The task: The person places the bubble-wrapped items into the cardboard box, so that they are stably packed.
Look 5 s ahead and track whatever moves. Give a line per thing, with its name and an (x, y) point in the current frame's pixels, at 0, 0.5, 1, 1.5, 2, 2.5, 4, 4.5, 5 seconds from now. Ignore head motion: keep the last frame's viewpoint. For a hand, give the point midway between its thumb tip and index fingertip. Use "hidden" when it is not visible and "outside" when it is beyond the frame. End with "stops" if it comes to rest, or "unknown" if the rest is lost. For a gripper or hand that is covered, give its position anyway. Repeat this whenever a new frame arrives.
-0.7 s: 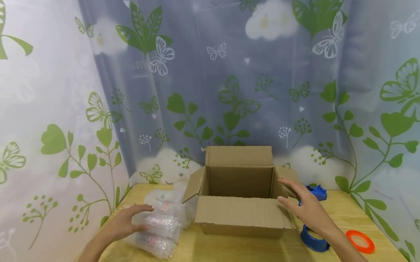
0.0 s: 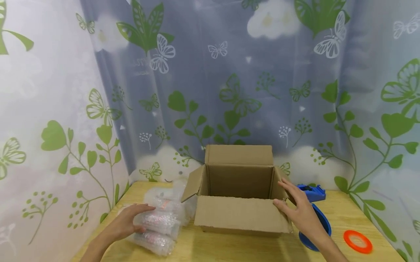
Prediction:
bubble-wrapped roll with pale pink contents: (157, 221) (155, 221) (149, 216) (140, 207) (141, 194) (160, 184) (234, 174) (244, 185) (246, 189)
left hand: (155, 216) (154, 215) (151, 211) (142, 203) (143, 192) (160, 182) (228, 172) (238, 180) (241, 184)

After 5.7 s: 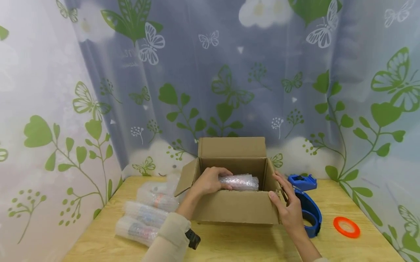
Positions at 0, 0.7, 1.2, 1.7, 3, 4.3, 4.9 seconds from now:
bubble-wrapped roll with dark and red contents: (140, 232) (140, 232) (140, 232) (140, 232) (140, 232) (137, 238) (135, 221)
left hand: (232, 179) (232, 176) (232, 173) (229, 170) (149, 207) (138, 232) (138, 217)

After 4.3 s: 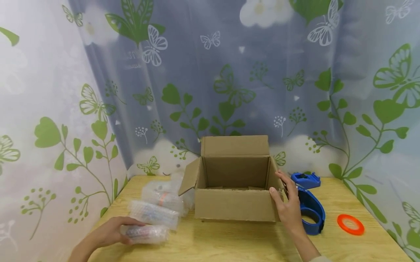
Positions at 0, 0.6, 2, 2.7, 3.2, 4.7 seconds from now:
bubble-wrapped roll with dark and red contents: (143, 234) (140, 217) (150, 175) (183, 156) (211, 155) (242, 170)
left hand: (144, 229) (143, 215) (148, 174) (178, 157) (205, 154) (236, 168)

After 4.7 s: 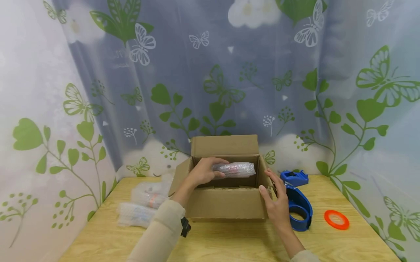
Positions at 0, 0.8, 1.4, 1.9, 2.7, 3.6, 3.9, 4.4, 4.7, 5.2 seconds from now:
bubble-wrapped roll with dark and red contents: (232, 170) (229, 172) (219, 186) stops
bubble-wrapped roll with white and blue contents: (141, 216) (141, 216) (141, 216) (141, 216) (141, 216) (141, 216) (143, 219) (142, 227) (143, 228) (138, 228)
left hand: (227, 167) (224, 170) (223, 170) (222, 164) (165, 163) (141, 204) (145, 210) (141, 224) (141, 226) (135, 225)

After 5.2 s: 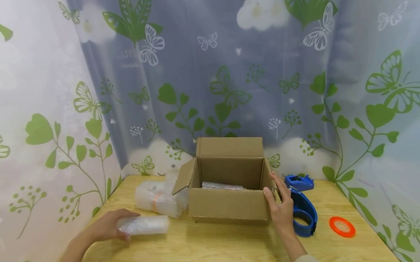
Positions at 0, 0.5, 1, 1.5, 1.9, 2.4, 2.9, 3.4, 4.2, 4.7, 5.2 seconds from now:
bubble-wrapped roll with white and blue contents: (143, 225) (133, 210) (133, 195) (136, 182) (147, 174) (165, 163) (194, 160) (225, 165) (237, 177) (237, 182) hidden
left hand: (139, 223) (131, 208) (131, 195) (134, 183) (143, 175) (160, 165) (185, 161) (214, 164) (226, 174) (227, 176) (221, 165)

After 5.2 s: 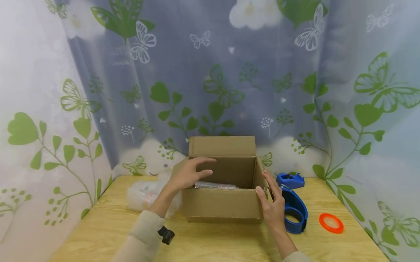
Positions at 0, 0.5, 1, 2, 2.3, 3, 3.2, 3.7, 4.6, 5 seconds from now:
bubble-wrapped packet with orange band: (148, 200) (148, 200) (152, 202) (144, 209) (136, 199) (137, 171) (147, 160) (189, 156) (228, 167) (233, 177)
left hand: (213, 165) (168, 167) (154, 194) (144, 206) (133, 198) (139, 170) (147, 162) (184, 157) (220, 165) (226, 172)

